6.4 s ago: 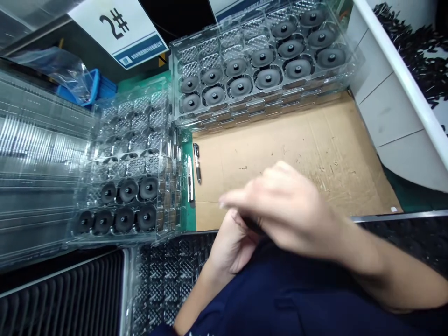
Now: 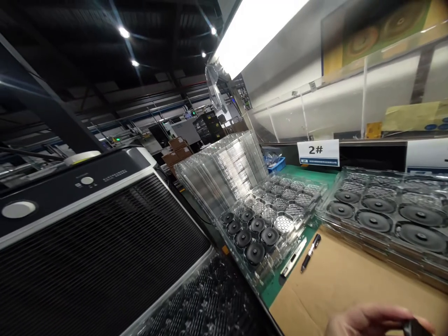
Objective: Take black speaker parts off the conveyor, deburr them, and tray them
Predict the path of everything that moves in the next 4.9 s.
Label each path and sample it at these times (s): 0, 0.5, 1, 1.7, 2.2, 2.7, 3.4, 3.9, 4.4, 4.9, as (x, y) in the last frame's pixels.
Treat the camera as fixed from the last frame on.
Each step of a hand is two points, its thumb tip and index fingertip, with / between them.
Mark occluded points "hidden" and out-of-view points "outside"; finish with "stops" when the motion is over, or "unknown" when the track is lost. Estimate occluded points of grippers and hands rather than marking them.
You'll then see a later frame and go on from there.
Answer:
black oval speaker part: hidden (373, 307) (344, 293) (380, 326) (356, 294) (358, 314) outside outside outside (260, 221)
white wedge sponge: hidden hidden outside (359, 312) outside outside outside stops

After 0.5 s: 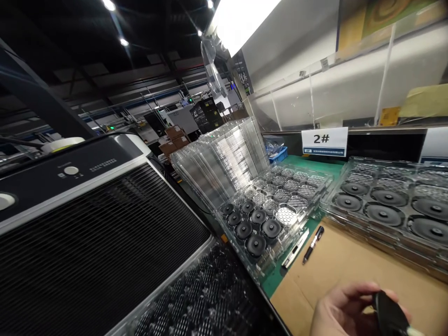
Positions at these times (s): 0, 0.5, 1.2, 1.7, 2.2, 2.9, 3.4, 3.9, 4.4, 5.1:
black oval speaker part: (391, 315) (357, 299) (392, 331) (370, 299) (368, 318) outside outside outside (260, 215) (242, 200)
white wedge sponge: hidden outside (371, 317) outside outside outside stops
left hand: outside/(371, 295) (372, 329)/(344, 269) (388, 331)/(380, 297) (357, 295)/(364, 274) (342, 288)/(374, 293) outside/(416, 329) outside outside (259, 211)/(254, 214) (225, 199)/(223, 190)

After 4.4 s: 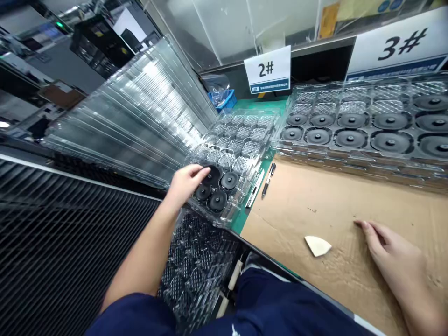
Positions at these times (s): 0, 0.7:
black oval speaker part: (211, 175) (190, 164)
left hand: (208, 171)/(205, 175) (165, 171)/(158, 160)

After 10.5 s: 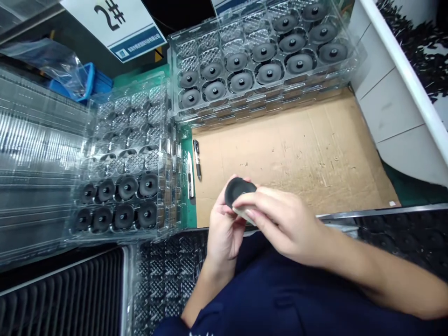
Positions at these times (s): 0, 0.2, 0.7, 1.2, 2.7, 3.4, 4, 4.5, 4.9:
black oval speaker part: (241, 195) (243, 192) (251, 198) (257, 212) hidden (241, 193) (247, 205) (250, 211) (245, 206)
white wedge sponge: (244, 215) (237, 202) (268, 200) hidden hidden (235, 207) (234, 197) (274, 170) (217, 219)
left hand: (245, 199)/(240, 180) (246, 200)/(239, 179) (248, 200)/(243, 178) (261, 204)/(261, 190) unknown
right hand: (244, 206)/(228, 202) (251, 204)/(234, 194) (270, 206)/(255, 199) (262, 195)/(242, 196) (259, 192)/(241, 192) (244, 208)/(228, 199) (256, 196)/(241, 194) (275, 176)/(264, 169) (242, 206)/(228, 207)

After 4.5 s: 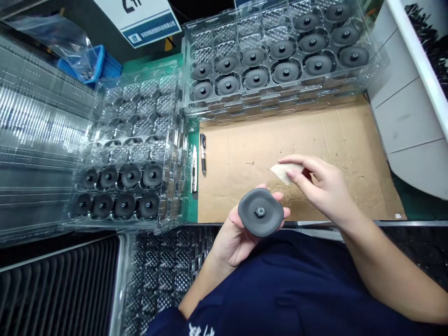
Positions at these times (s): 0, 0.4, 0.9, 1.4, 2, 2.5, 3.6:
black oval speaker part: (260, 212) (255, 206) (249, 200) (246, 194) (259, 209) (264, 208) (219, 163)
white wedge sponge: (285, 173) (234, 222) (273, 191) (282, 194) (300, 199) (269, 182) (301, 154)
left hand: (241, 213)/(265, 189) (247, 206)/(263, 200) (233, 208)/(246, 178) (247, 207)/(244, 181) (244, 215)/(257, 184) (236, 197)/(279, 190) (212, 166)/(213, 165)
right hand: (285, 179)/(274, 171) (255, 206)/(239, 206) (277, 191)/(269, 186) (253, 218)/(236, 204) (300, 192)/(286, 186) (279, 180)/(268, 173) (249, 139)/(248, 144)

